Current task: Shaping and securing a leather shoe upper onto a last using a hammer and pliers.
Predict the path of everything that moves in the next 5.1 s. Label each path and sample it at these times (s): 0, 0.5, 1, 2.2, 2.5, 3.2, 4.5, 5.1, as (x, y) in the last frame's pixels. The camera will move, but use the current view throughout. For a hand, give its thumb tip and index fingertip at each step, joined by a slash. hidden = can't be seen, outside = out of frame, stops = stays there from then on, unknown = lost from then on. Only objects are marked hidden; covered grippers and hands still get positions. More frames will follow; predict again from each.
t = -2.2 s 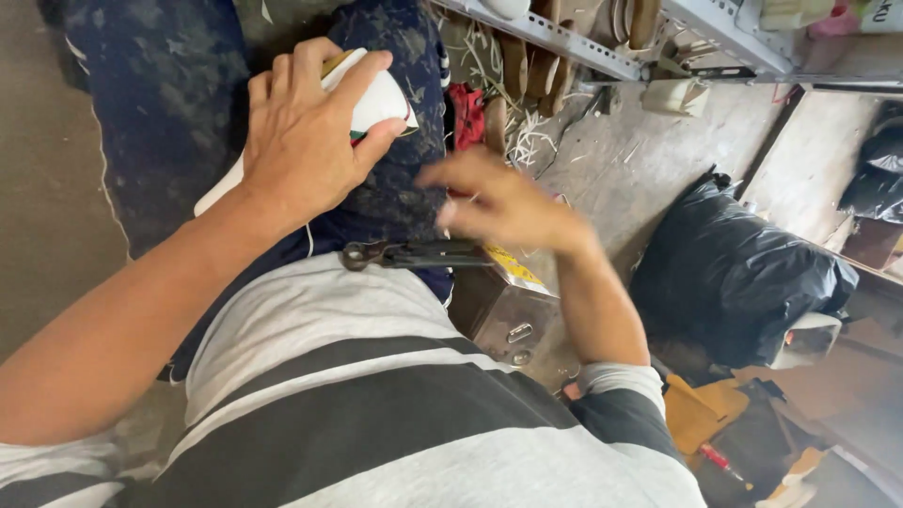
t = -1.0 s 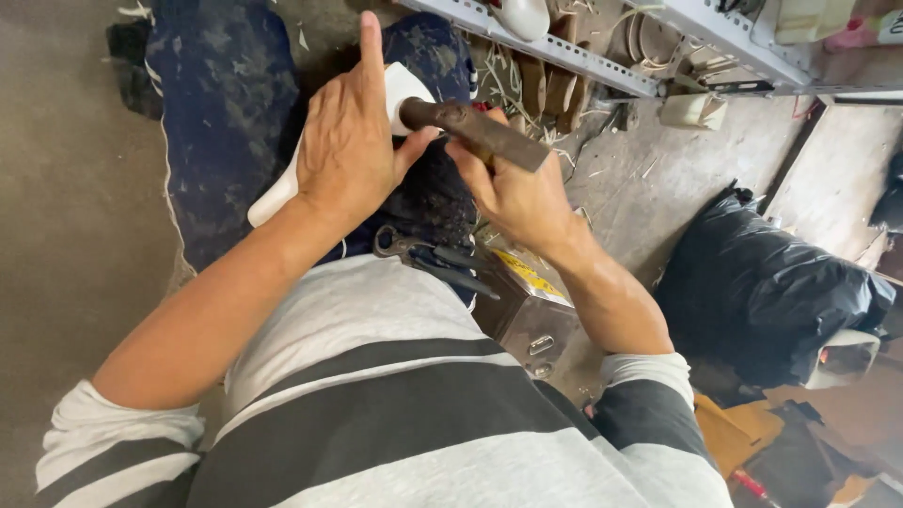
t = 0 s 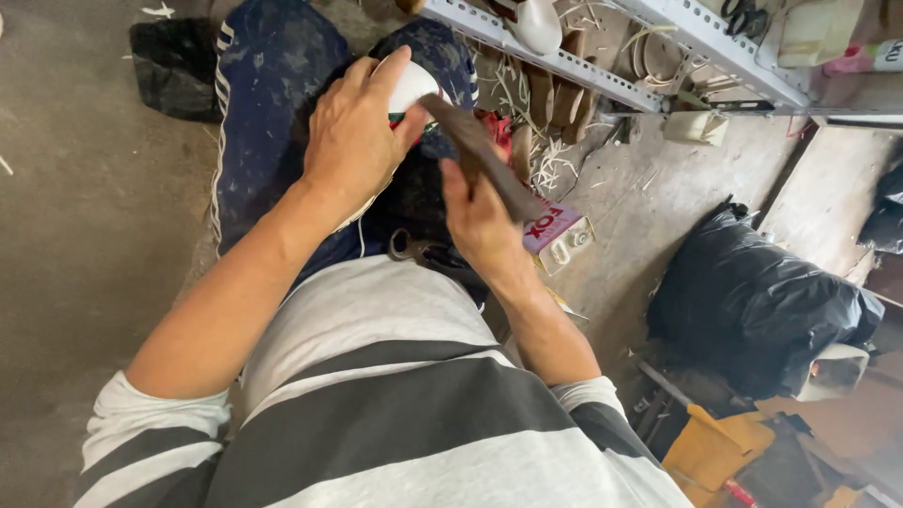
white leather shoe with red-green stripes on a last: (395, 113) (392, 120) (353, 147) (349, 144) (352, 142) (449, 123) (300, 113) (323, 102)
cobbler's hammer with wooden handle: (480, 158) (495, 178) (537, 171) (479, 139) (509, 131) outside (701, 34) (701, 34)
black-handled metal pincer pliers: (432, 255) (432, 255) (432, 255) (432, 255) (432, 255) (432, 255) (448, 224) (462, 252)
left hand: (416, 111)/(398, 50) (419, 114)/(403, 52) (439, 166)/(411, 74) (409, 162)/(377, 85) (419, 160)/(372, 85) (448, 167)/(438, 66) (256, 99)/(203, 30) (283, 77)/(235, 8)
right hand: (450, 166)/(462, 143) (443, 173)/(474, 150) (522, 158)/(536, 178) (480, 142)/(487, 134) (491, 141)/(492, 161) (638, 35)/outside (445, 249)/(451, 244) (473, 272)/(460, 274)

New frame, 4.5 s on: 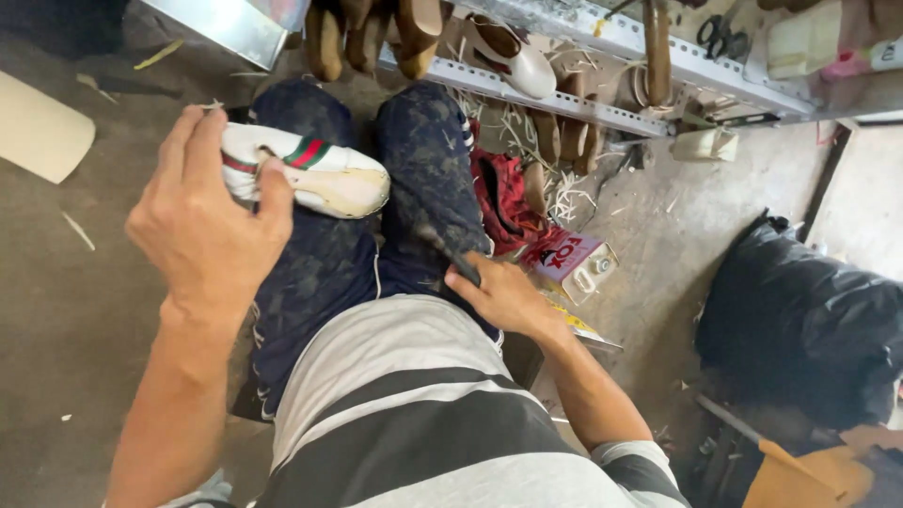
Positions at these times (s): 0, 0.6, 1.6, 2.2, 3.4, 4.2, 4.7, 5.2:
white leather shoe with red-green stripes on a last: (303, 172) (322, 162) (311, 185) (307, 198) (312, 197) (311, 185) (326, 178) (335, 193)
black-handled metal pincer pliers: (454, 258) (468, 283) (361, 252) (377, 259) (363, 255) (392, 185) (343, 229) (356, 237)
left hand: (267, 165)/(224, 118) (288, 145)/(248, 98) (259, 128)/(256, 79) (201, 139)/(283, 120) (288, 211)/(273, 161) (268, 188)/(271, 156) (278, 183)/(282, 151) (310, 214)/(305, 165)
right hand: (450, 281)/(458, 277) (475, 300)/(467, 303) (356, 286)/(333, 257) (372, 298)/(368, 284) (388, 277)/(364, 242) (390, 216)/(381, 192) (357, 246)/(352, 228) (357, 263)/(376, 269)

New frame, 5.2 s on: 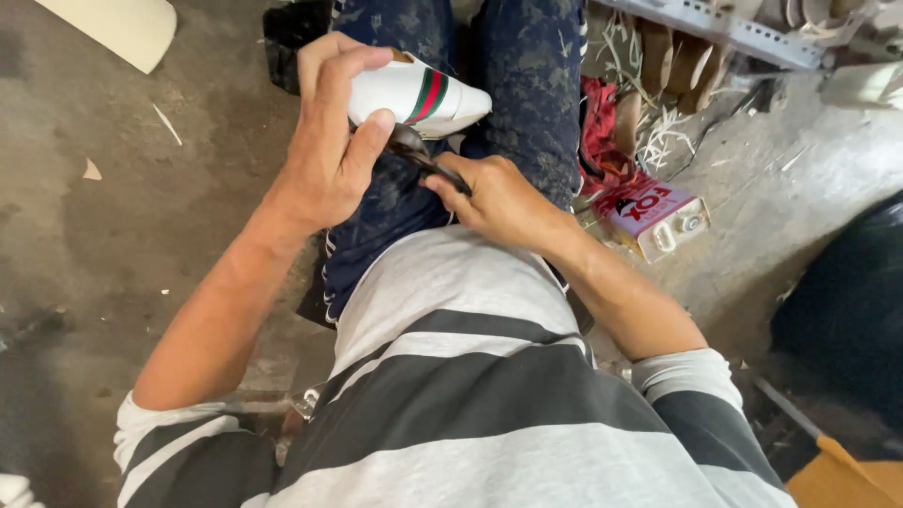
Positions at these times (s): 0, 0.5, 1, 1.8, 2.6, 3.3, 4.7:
white leather shoe with red-green stripes on a last: (418, 99) (395, 94) (478, 83) (467, 74) (477, 92) (472, 193) (485, 71)
cobbler's hammer with wooden handle: outside outside outside (508, 121) (474, 127) (529, 165) outside
black-handled metal pincer pliers: (427, 159) (523, 223) stops
left hand: (388, 122)/(386, 60) (312, 84)/(311, 44) (412, 63)/(421, 38) (455, 96)/(412, 20) (457, 106)/(422, 33) (442, 216)/(437, 180) (489, 123)/(476, 84)
right hand: (430, 187)/(448, 196) (566, 194)/(563, 161) outside (518, 149)/(519, 139) (510, 124)/(492, 164) (559, 163)/(550, 148) (560, 78)/(582, 75)

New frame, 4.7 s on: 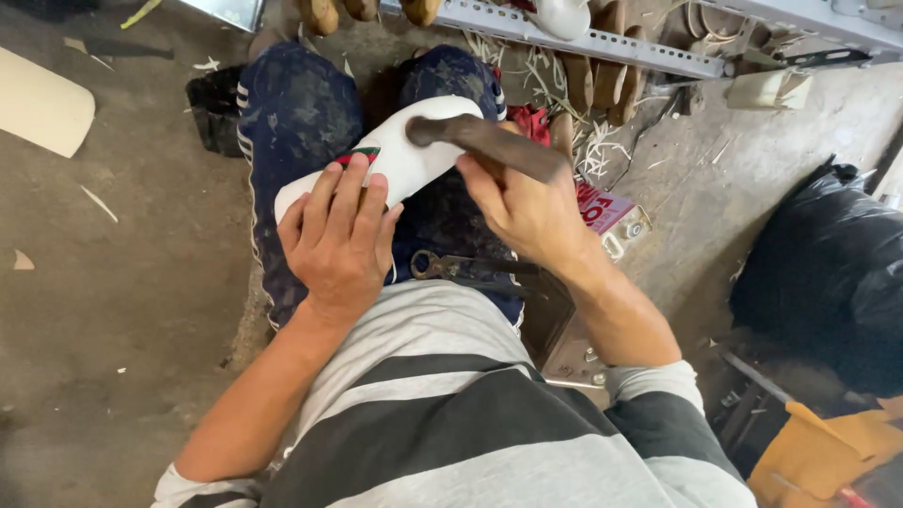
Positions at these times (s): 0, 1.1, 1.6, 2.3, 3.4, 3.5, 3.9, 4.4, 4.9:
white leather shoe with red-green stripes on a last: (388, 158) (397, 153) (401, 169) (393, 205) (387, 208) (379, 214) (393, 178) (368, 163) (370, 162)
cobbler's hammer with wooden handle: (487, 144) (467, 224) (504, 183) (577, 180) (464, 108) (473, 146) (501, 186) (558, 219) (572, 162)
left hand: (400, 203)/(381, 171) (378, 182)/(349, 137) (395, 197)/(361, 147) (402, 248)/(409, 228) (405, 243)/(405, 230) (403, 245)/(405, 226) (403, 209)/(368, 148) (348, 115)/(321, 146) (346, 113)/(311, 147)
right hand: (454, 163)/(477, 153) (447, 236)/(455, 218) (477, 186)/(488, 178) (541, 199)/(552, 212) (450, 147)/(496, 158) (467, 162)/(489, 163) (473, 187)/(496, 172) (533, 220)/(531, 204) (539, 168)/(532, 190)

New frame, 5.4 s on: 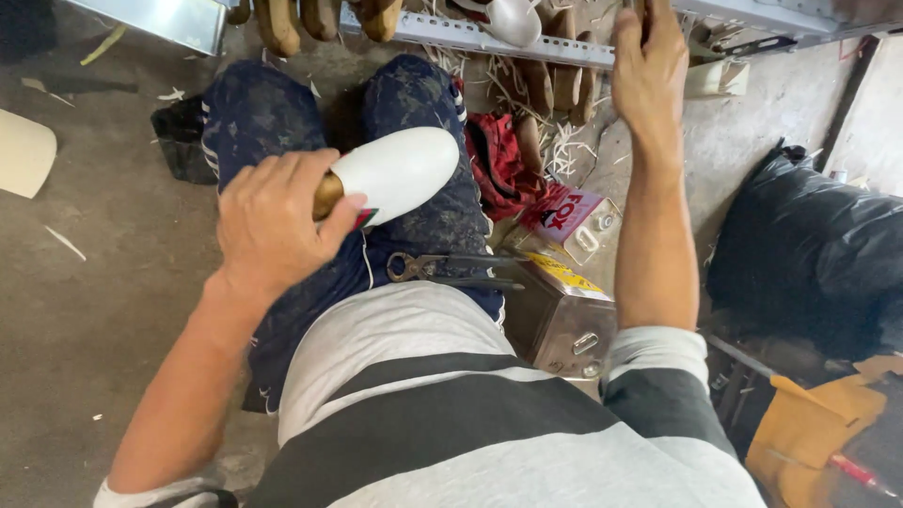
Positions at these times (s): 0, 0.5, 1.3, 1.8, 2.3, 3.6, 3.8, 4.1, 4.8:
white leather shoe with red-green stripes on a last: (378, 176) (355, 192) (341, 171) (341, 173) (344, 172) (362, 199) (332, 197) (354, 215) (364, 218)
cobbler's hammer with wooden handle: (642, 14) outside (571, 60) stops
black-handled metal pincer pliers: (444, 270) (444, 270) (493, 254) (460, 217) (458, 217) (462, 222) (472, 220) (469, 226) (450, 219)
left hand: (359, 195)/(332, 162) (365, 244)/(369, 217) (290, 143)/(346, 138) (295, 144)/(323, 132) (299, 145)/(339, 134) (359, 176)/(317, 121) (297, 153)/(298, 113) (364, 187)/(325, 121) (388, 191)/(360, 126)
right hand: (629, 11)/(618, 16) outside (513, 247)/(475, 254) (460, 218)/(444, 231) (458, 219)/(443, 235) (450, 262)/(445, 233) (461, 245)/(455, 240) (466, 238)/(460, 257) (464, 238)/(460, 224)

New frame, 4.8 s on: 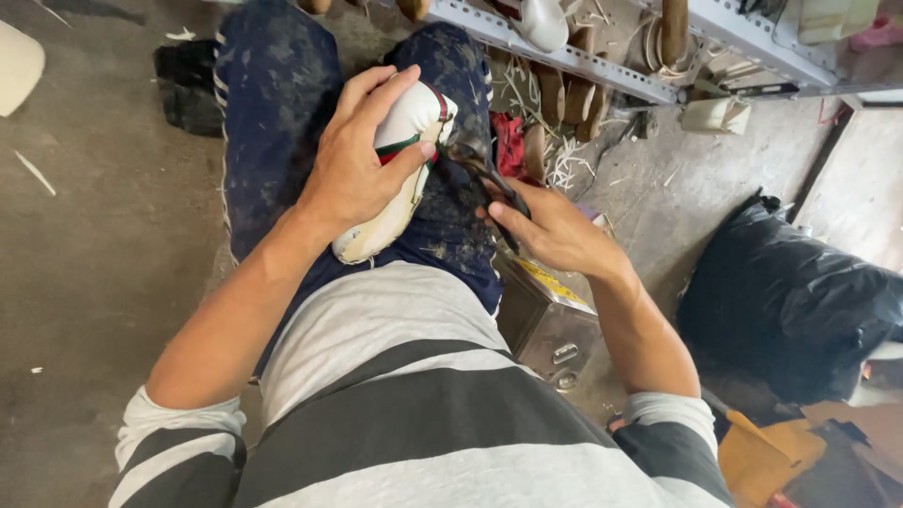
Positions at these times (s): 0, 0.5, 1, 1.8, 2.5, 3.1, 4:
white leather shoe with red-green stripes on a last: (397, 169) (370, 154) (384, 170) (351, 136) (341, 139) (341, 127) (350, 132)
cobbler's hammer with wooden handle: (674, 28) (674, 28) outside (604, 146) (496, 164) (518, 137) (524, 103)
black-handled metal pincer pliers: (484, 183) (443, 261) (451, 232) stops
left hand: (425, 146)/(411, 72) (399, 158)/(412, 57) (411, 211)/(387, 128) (413, 170)/(393, 87) (410, 164)/(391, 89) (414, 161)/(389, 84) (419, 168)/(384, 106)
right hand: (492, 208)/(484, 198) (467, 257)/(468, 235) outside (559, 178)/(558, 169) (487, 165)/(494, 162) (486, 160)/(506, 140) (510, 114)/(499, 119)

